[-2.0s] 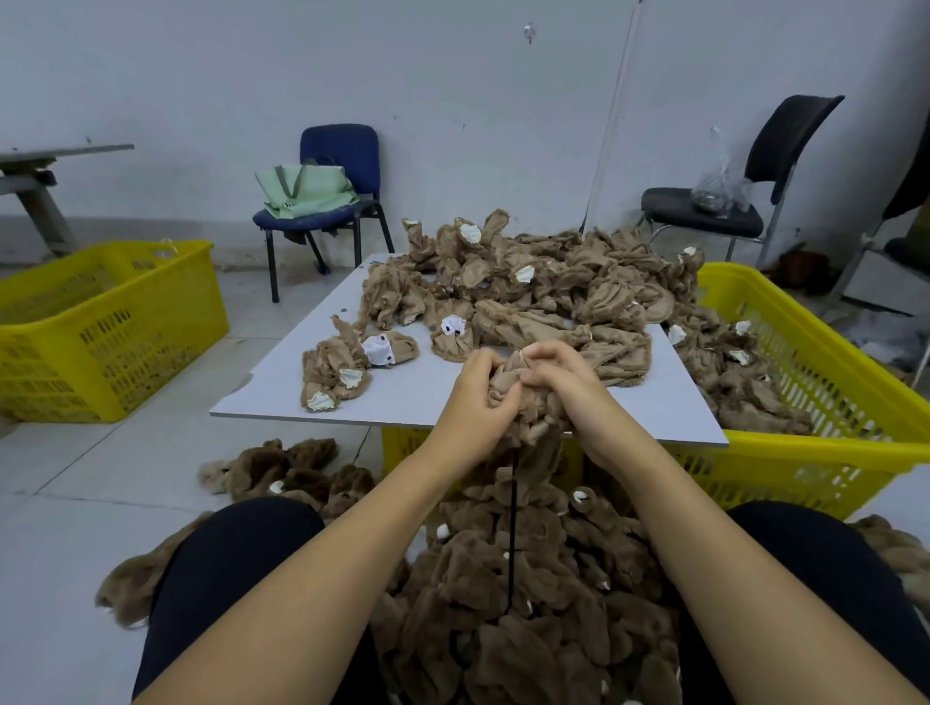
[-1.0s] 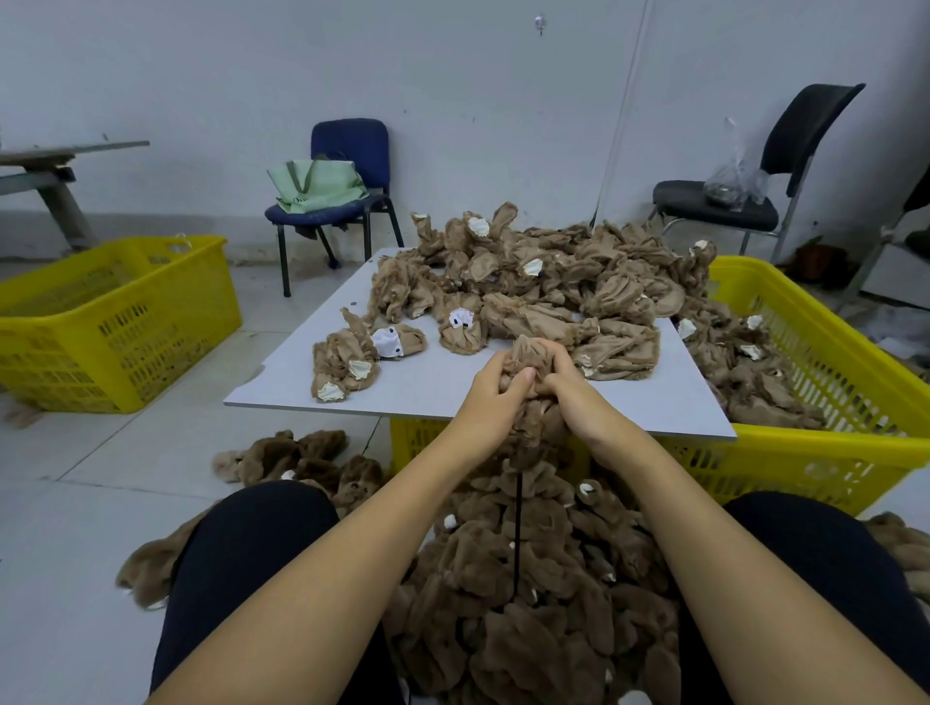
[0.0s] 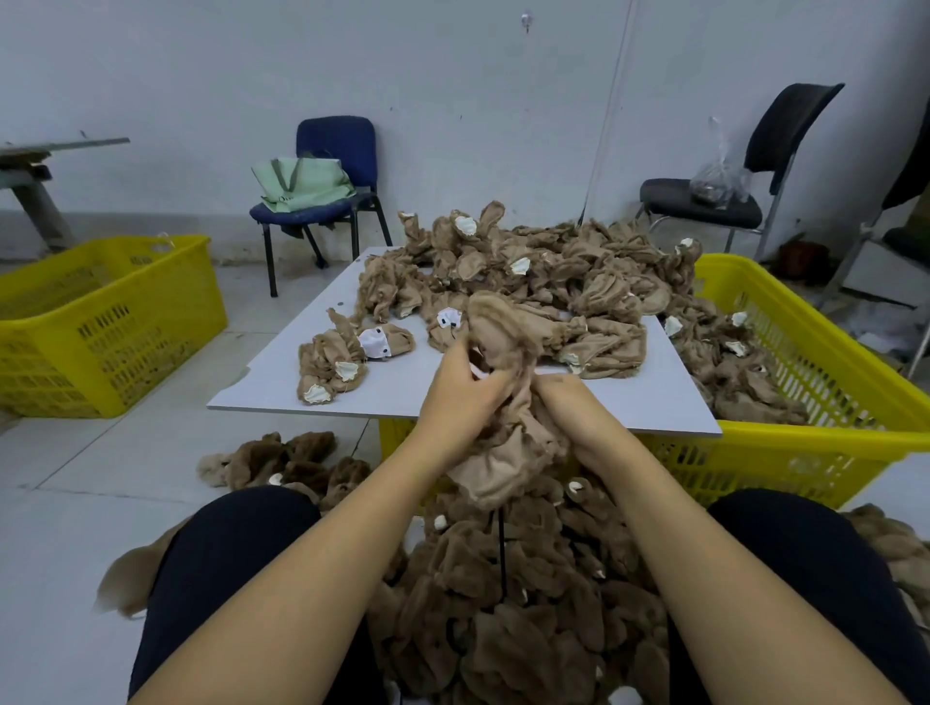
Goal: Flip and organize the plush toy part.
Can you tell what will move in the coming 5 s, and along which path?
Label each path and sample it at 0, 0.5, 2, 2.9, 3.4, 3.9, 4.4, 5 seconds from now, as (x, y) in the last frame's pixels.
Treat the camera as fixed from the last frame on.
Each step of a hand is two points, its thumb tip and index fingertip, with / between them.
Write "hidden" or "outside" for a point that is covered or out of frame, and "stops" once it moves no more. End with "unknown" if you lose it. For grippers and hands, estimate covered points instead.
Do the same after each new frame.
brown plush toy part: (504, 395) (540, 355) (509, 349) (484, 296) (479, 296) (490, 299) (521, 290) (524, 287)
left hand: (525, 353)/(503, 331) (498, 335)/(483, 340) (492, 332)/(511, 321) (487, 308)/(469, 301) (497, 335)/(480, 308) (510, 349)/(503, 314) (520, 388)/(535, 421) (525, 388)/(538, 422)
right hand: (517, 377)/(506, 406) (576, 333)/(529, 352) (519, 316)/(486, 333) (493, 318)/(506, 277) (496, 320)/(494, 300) (479, 312)/(496, 294) (505, 278)/(523, 268) (503, 281)/(533, 260)

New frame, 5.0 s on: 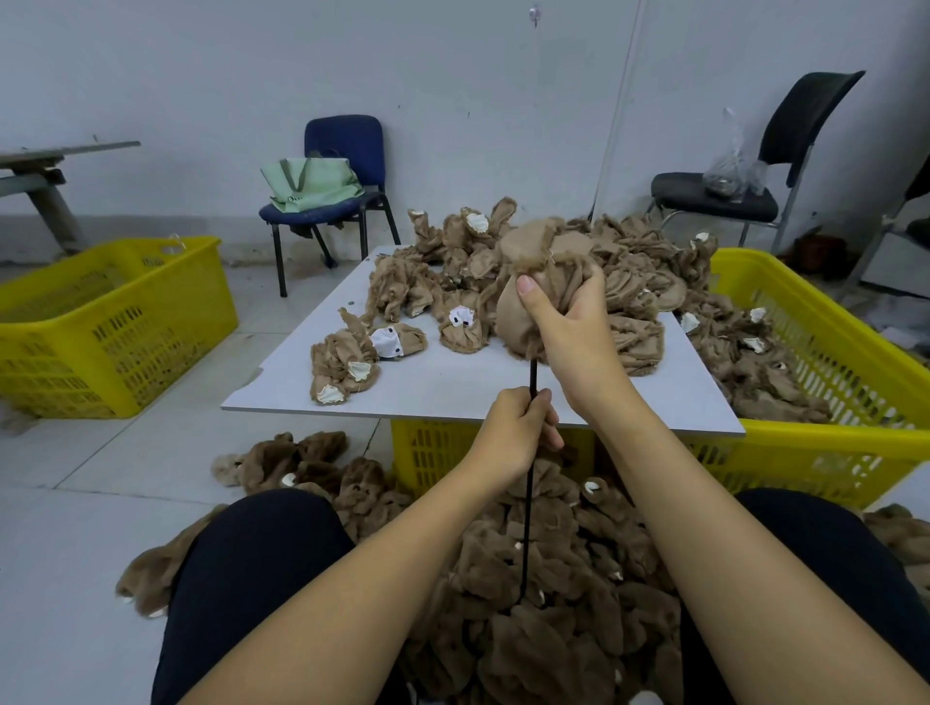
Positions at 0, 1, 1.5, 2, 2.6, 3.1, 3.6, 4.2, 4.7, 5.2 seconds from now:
brown plush toy part: (543, 283) (535, 318) (541, 344) (511, 306) (534, 317) (551, 344) (532, 347) (529, 367) (539, 369) (533, 376)
left hand: (543, 387)/(557, 422) (537, 426)/(558, 425) (549, 325)/(532, 312) (535, 360)/(523, 337) (536, 309)/(523, 297) (559, 347)/(533, 337) (550, 359)/(536, 342) (544, 380)/(530, 364) (542, 372)/(546, 350) (546, 376)/(546, 372)
right hand: (521, 279)/(552, 257) (520, 335)/(546, 311) (498, 369)/(527, 331) (499, 322)/(493, 342) (515, 338)/(520, 337) (525, 366)/(542, 350) (517, 379)/(519, 297) (512, 392)/(526, 371) (518, 382)/(525, 324) (501, 388)/(526, 368)

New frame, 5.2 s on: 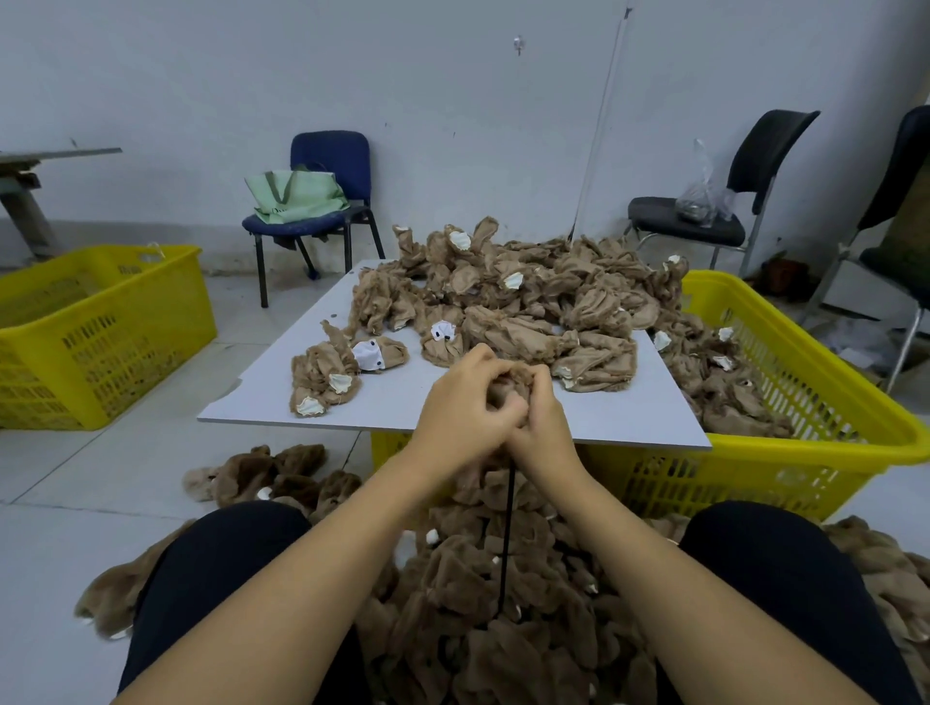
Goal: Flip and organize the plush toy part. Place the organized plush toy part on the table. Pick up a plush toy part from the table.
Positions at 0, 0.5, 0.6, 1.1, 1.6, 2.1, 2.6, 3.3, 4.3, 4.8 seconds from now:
brown plush toy part: (510, 390) (493, 423) (493, 425) (510, 424) (507, 439) (512, 432) (507, 343) (523, 352) (512, 351) (487, 352)
left hand: (522, 390)/(522, 386) (518, 392)/(508, 377) (513, 394)/(499, 380) (531, 432)/(526, 432) (536, 475)/(536, 464) (505, 482)/(498, 465) (514, 362)/(490, 353) (496, 338)/(523, 345) (508, 348)/(511, 337) (491, 337)/(477, 344)
right hand: (479, 401)/(503, 382) (474, 438)/(489, 407) (475, 442)/(489, 412) (511, 414)/(512, 377) (457, 403)/(468, 409) (471, 453)/(471, 427) (508, 356)/(498, 347) (510, 361)/(534, 358) (510, 324)/(534, 333) (504, 356)/(504, 339)

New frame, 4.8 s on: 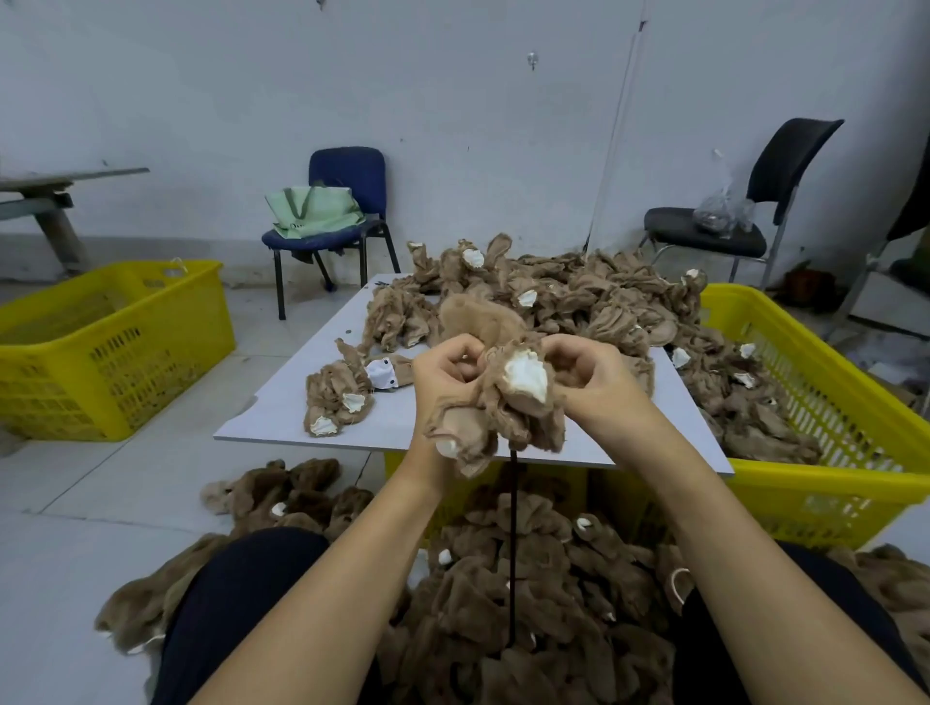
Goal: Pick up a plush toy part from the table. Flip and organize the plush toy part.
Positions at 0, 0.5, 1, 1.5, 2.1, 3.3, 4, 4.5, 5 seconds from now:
brown plush toy part: (500, 381) (501, 367) (518, 344) (499, 353) (508, 375) (516, 363) (504, 331) (501, 343) (517, 341)
left hand: (504, 365)/(489, 374) (500, 360)/(502, 381) (525, 364)/(518, 364) (481, 363)/(481, 359) (480, 355)/(473, 368) (494, 349)/(478, 366) (488, 355)/(491, 356) (487, 340)/(476, 356) (494, 377)/(499, 359)
right hand: (516, 386)/(517, 368) (526, 386)/(535, 383) (536, 366)/(564, 364) (514, 356)/(514, 367) (498, 387)/(519, 395) (534, 354)/(527, 322) (505, 367)/(514, 316) (513, 345)/(517, 313) (511, 361)/(536, 328)

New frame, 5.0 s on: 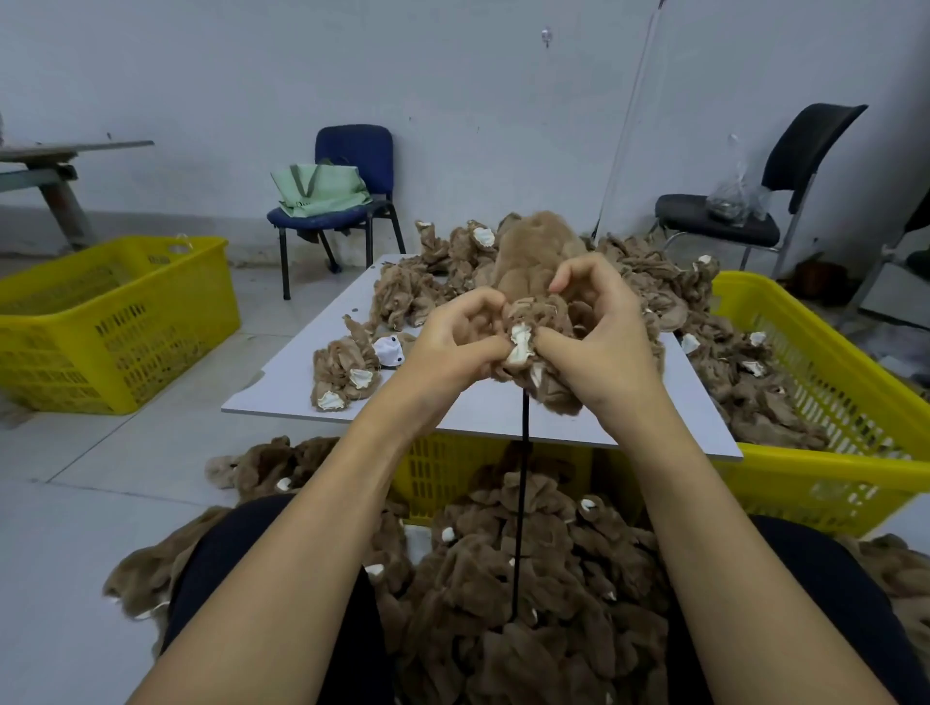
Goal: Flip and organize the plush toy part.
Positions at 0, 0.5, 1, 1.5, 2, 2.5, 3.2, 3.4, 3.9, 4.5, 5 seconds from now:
brown plush toy part: (535, 311) (560, 322) (540, 315) (536, 328) (532, 336) (537, 329) (528, 324) (528, 325) (528, 318) (539, 315) (527, 315)
left hand: (510, 347)/(515, 329) (532, 339)/(540, 331) (522, 335)/(514, 324) (518, 320)/(515, 316) (500, 312)/(496, 316) (532, 332)/(532, 332) (524, 312)/(507, 336) (516, 310)/(506, 326) (484, 317)/(491, 315) (543, 328)/(516, 331) (525, 344)/(497, 332)
right hand: (527, 331)/(555, 297) (556, 331)/(573, 309) (549, 334)/(553, 290) (532, 275)/(545, 354) (541, 294)/(549, 364) (570, 275)/(552, 340) (556, 285)/(555, 346) (556, 286)/(563, 343) (536, 298)/(535, 333) (551, 326)/(571, 338) (531, 289)/(540, 319)

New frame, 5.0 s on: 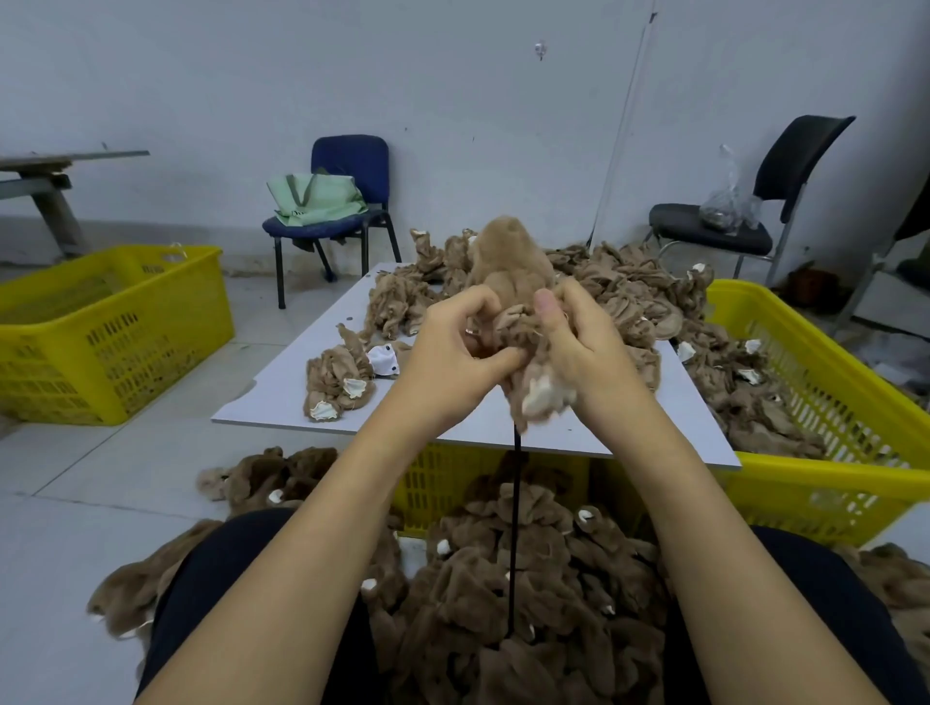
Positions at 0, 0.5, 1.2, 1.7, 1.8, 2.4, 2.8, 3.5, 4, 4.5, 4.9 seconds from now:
brown plush toy part: (522, 323) (516, 336) (528, 337) (528, 334) (528, 332) (533, 336) (500, 353) (494, 350) (524, 369) (497, 392) (521, 387)
left hand: (520, 353)/(491, 341) (480, 331)/(466, 340) (473, 343)/(478, 342) (507, 346)/(497, 342) (495, 340)/(481, 344) (479, 328)/(466, 340) (479, 322)/(459, 336) (470, 307)/(467, 320) (503, 288)/(496, 343) (478, 294)/(461, 347) (491, 294)/(481, 354)
right hand: (526, 297)/(535, 327) (525, 306)/(515, 349) (530, 302)/(521, 348) (545, 295)/(531, 339) (528, 300)/(515, 343) (511, 308)/(509, 354) (525, 305)/(520, 354) (502, 356)/(474, 338) (524, 346)/(535, 358) (496, 386)/(505, 385) (529, 367)/(535, 366)

